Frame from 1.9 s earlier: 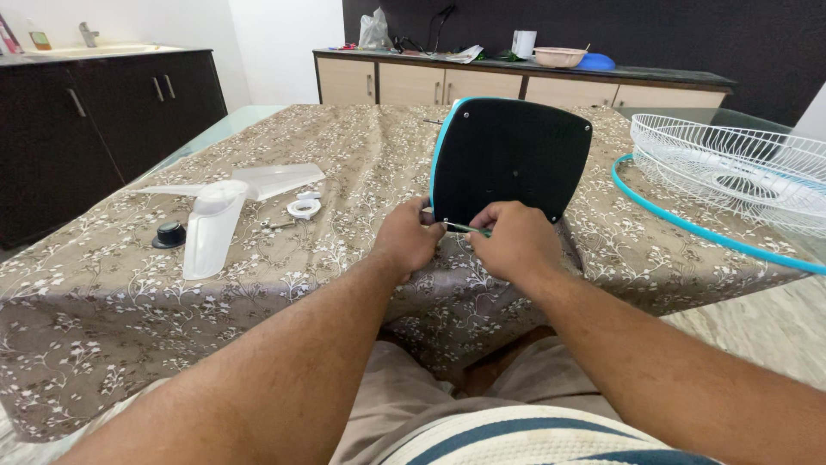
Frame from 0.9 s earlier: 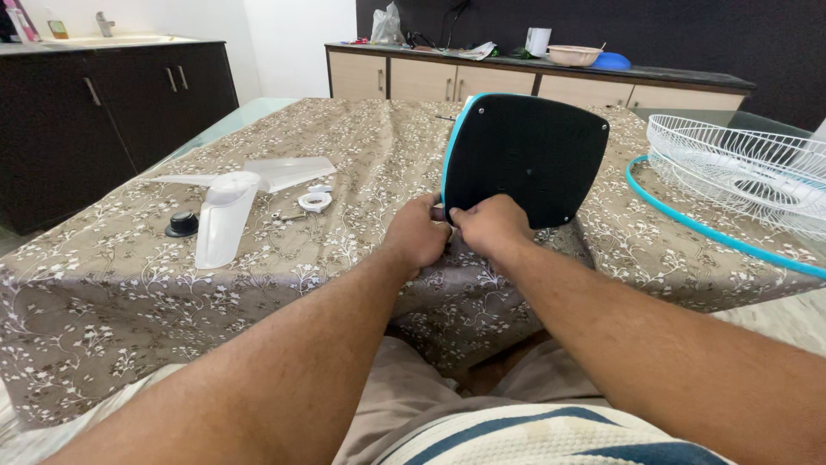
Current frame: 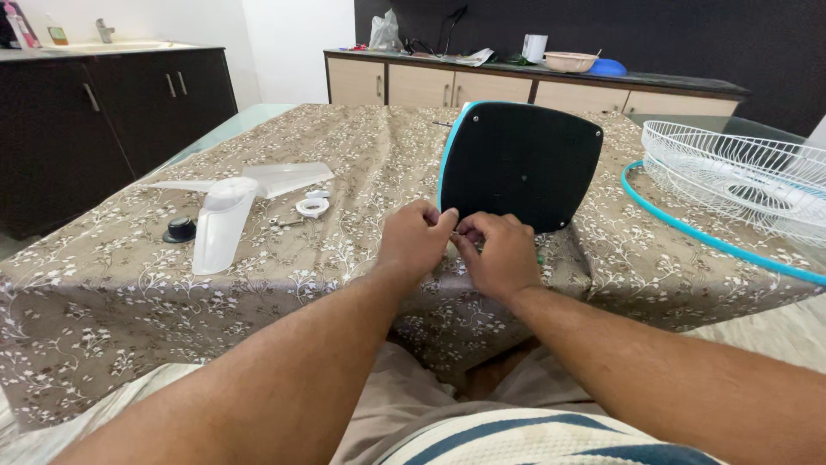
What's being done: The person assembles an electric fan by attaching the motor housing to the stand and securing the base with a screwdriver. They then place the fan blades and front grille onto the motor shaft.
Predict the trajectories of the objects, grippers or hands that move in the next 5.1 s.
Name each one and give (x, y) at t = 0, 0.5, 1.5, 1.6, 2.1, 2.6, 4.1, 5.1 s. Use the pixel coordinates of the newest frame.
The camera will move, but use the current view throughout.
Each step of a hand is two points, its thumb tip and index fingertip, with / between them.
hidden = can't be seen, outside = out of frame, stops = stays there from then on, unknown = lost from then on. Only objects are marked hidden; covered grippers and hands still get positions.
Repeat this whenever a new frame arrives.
fan stand with black and teal base: (521, 168) (521, 168) (521, 168) (521, 168) (523, 169) (476, 163) (469, 147) (454, 139)
green screwdriver: hidden hidden hidden hidden (497, 252) (514, 228) (561, 227) (523, 242)
left hand: (452, 212)/(437, 225) (454, 231)/(446, 238) (299, 223)/(279, 204) (316, 218)/(298, 203) (459, 220)/(421, 193) (407, 194)/(395, 204) (450, 186)/(440, 186) (484, 206)/(491, 208)
right hand: (456, 240)/(461, 233) (453, 242)/(463, 239) (458, 248)/(464, 245) (465, 245)/(465, 240) (499, 263)/(512, 248) (523, 240)/(526, 234) (567, 215)/(557, 218) (527, 226)/(511, 238)

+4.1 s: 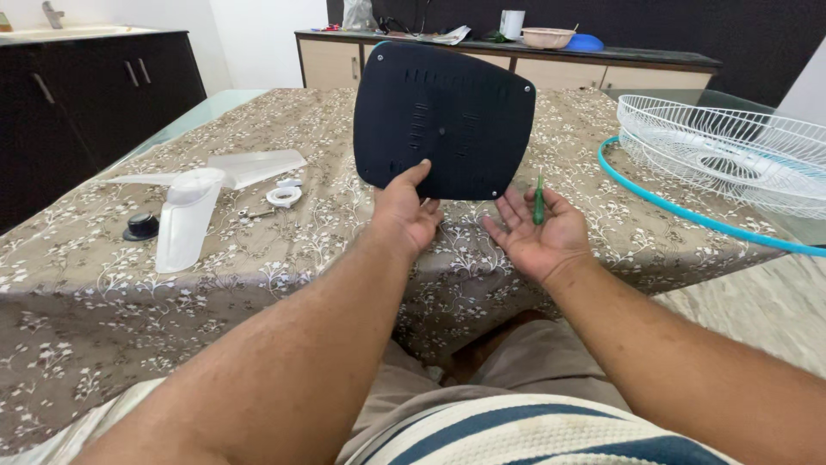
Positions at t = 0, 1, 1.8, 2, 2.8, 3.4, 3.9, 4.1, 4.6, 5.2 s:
fan stand with black and teal base: (443, 124) (428, 116) (436, 123) (445, 125) (438, 127) stops
green screwdriver: (538, 204) (500, 221) (509, 214) (515, 214) (508, 227) (510, 208) stops
left hand: (425, 166)/(415, 167) (461, 186)/(469, 188) (462, 187)/(477, 196) stops
right hand: (544, 192)/(534, 196) (504, 204)/(488, 218) (506, 200)/(501, 208) (511, 203)/(510, 211) (506, 206)/(500, 215) (511, 223)/(512, 219) (515, 207)/(518, 205) (516, 212)/(517, 202) (515, 198)/(534, 181) (523, 192)/(545, 179)

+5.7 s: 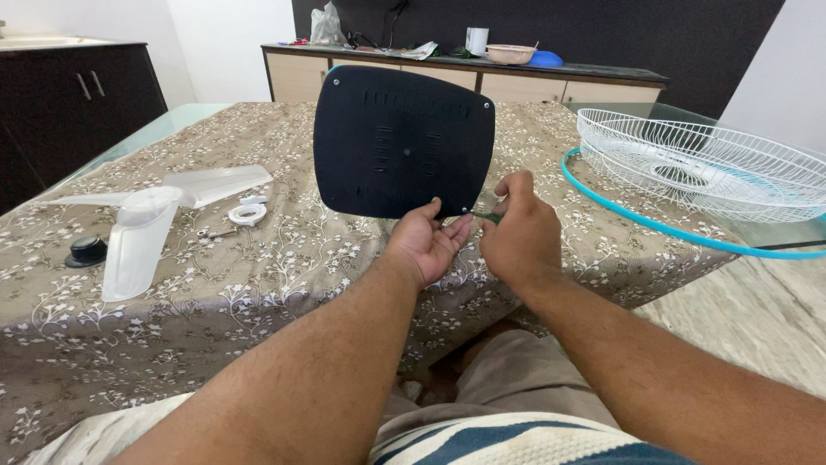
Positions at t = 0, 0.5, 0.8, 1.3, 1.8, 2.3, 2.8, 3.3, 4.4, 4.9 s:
fan stand with black and teal base: (404, 143) (403, 144) (403, 144) (401, 144) (403, 142) (403, 145) (403, 149) (402, 155) (398, 163) (404, 163)
green screwdriver: (490, 217) (487, 219) (489, 222) (489, 220) (489, 220) (483, 220) (511, 216) (510, 222) hidden hidden
left hand: (435, 200)/(444, 217) (435, 198)/(446, 214) (434, 198)/(449, 216) (433, 196)/(449, 211) (435, 198)/(443, 211) (435, 199)/(443, 215) (432, 195)/(455, 210) (438, 198)/(455, 219) (333, 225)/(295, 196) (336, 224)/(309, 204)
right hand: (484, 221)/(505, 191) (482, 222)/(499, 194) (478, 216)/(502, 199) (485, 219)/(497, 217) (486, 228)/(492, 221) (484, 217)/(493, 211) (509, 224)/(513, 214) (501, 237)/(507, 232) (441, 230)/(461, 238) (453, 231)/(470, 237)

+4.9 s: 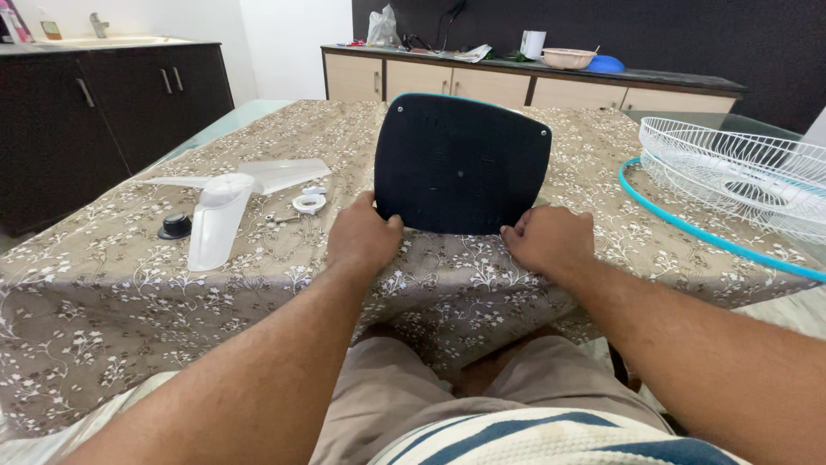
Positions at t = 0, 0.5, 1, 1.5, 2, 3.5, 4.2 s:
green screwdriver: hidden hidden hidden hidden hidden (563, 254) (550, 219)
left hand: (396, 219)/(371, 199) (398, 222)/(372, 206) (399, 222)/(372, 205) (400, 223)/(373, 208) (400, 224)/(373, 207) (412, 223)/(418, 228) (304, 233)/(303, 221)
right hand: (505, 235)/(522, 243) (510, 233)/(521, 240) (508, 232)/(521, 240) (509, 239)/(514, 242) (508, 232)/(519, 240) (448, 250)/(464, 236) (538, 242)/(554, 234)

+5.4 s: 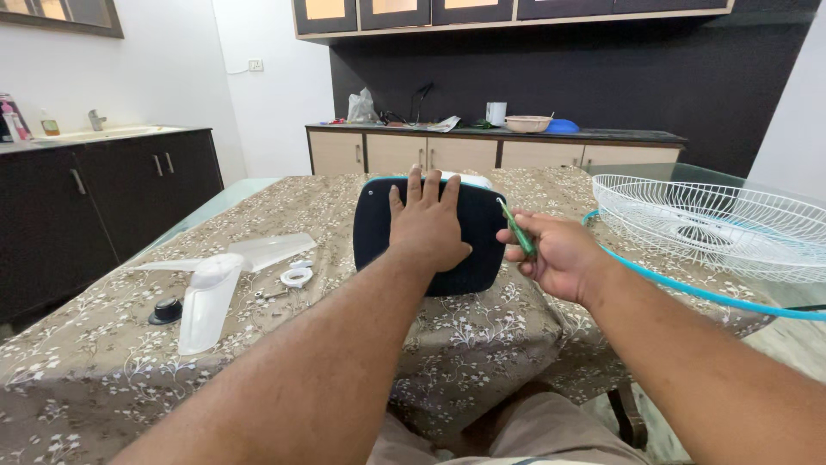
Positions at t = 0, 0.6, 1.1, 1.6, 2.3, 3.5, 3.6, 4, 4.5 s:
green screwdriver: (519, 232) (519, 231) (521, 228) (507, 215) (507, 212) (445, 232) (416, 235) (356, 232) (356, 232)
left hand: (466, 250)/(453, 174) (465, 254)/(453, 176) (467, 253)/(452, 177) (455, 249)/(450, 177) (456, 251)/(452, 179) (447, 257)/(440, 255) (420, 256)/(414, 254) (368, 241)/(361, 242) (367, 240)/(362, 243)
right hand: (523, 218)/(510, 219) (519, 216)/(514, 221) (520, 215)/(519, 225) (513, 228)/(512, 215) (520, 222)/(524, 232) (433, 230)/(443, 244) (417, 236)/(432, 244) (398, 242)/(396, 165) unknown

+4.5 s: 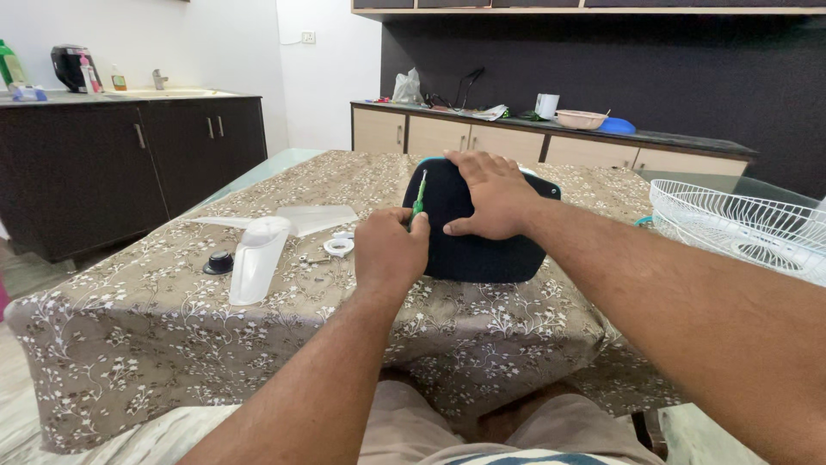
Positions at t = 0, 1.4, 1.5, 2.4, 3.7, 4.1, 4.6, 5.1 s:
green screwdriver: (418, 203) (420, 181) (421, 182) (422, 187) (419, 188) (419, 185) (422, 183) (403, 186)
left hand: (422, 214)/(415, 217) (423, 182)/(419, 199) (423, 183)/(419, 200) (420, 180)/(424, 203) (411, 193)/(425, 197) (417, 191)/(424, 198) (432, 186)/(426, 201) (422, 182)/(419, 199)

